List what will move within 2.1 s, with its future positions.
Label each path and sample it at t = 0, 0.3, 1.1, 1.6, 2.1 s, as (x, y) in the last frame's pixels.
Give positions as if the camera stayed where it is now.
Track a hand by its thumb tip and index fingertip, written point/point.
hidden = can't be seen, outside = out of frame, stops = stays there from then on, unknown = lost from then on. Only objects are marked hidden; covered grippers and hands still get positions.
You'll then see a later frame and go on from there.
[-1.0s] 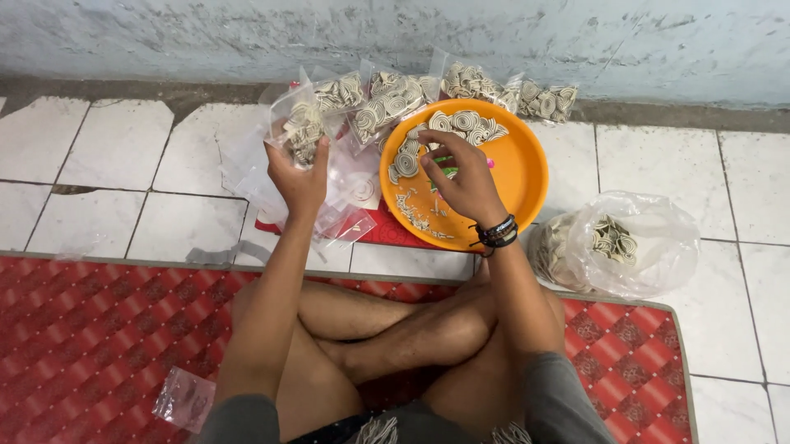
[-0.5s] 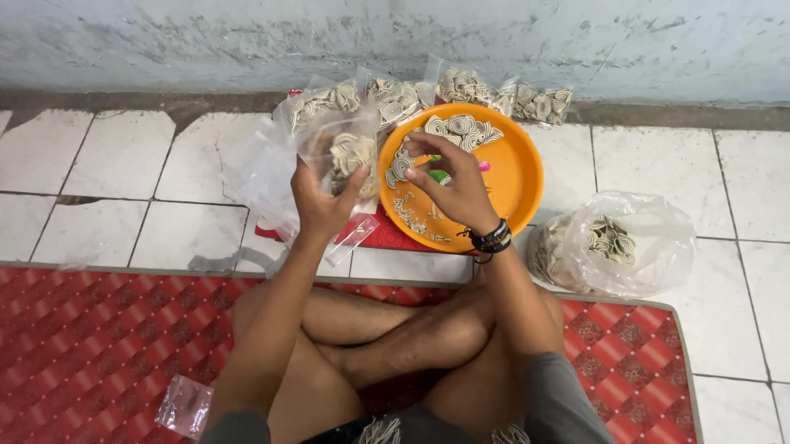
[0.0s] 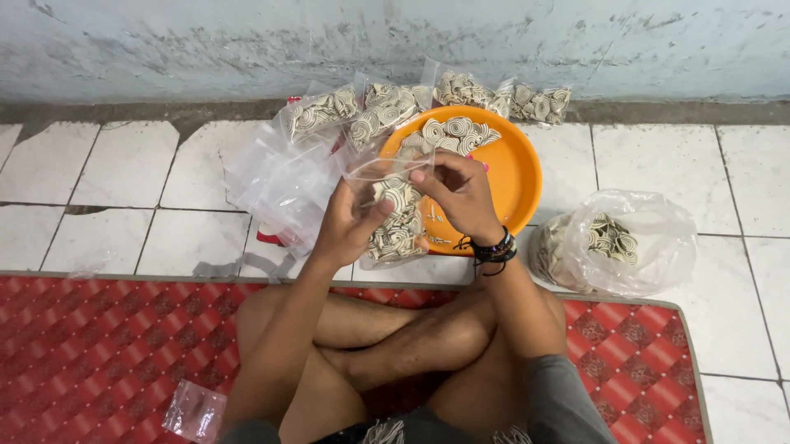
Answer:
small clear zip bag of spiral snacks: (395, 216) (396, 210) (419, 204) (418, 217) (422, 223)
left hand: (398, 208)/(388, 170) (384, 177)/(393, 169) (403, 181)/(389, 180) (409, 183)/(400, 177) (406, 195)/(399, 186)
right hand: (410, 176)/(409, 169) (418, 167)/(417, 169) (434, 169)/(437, 170) (427, 176)/(424, 171) (427, 179)/(430, 178)

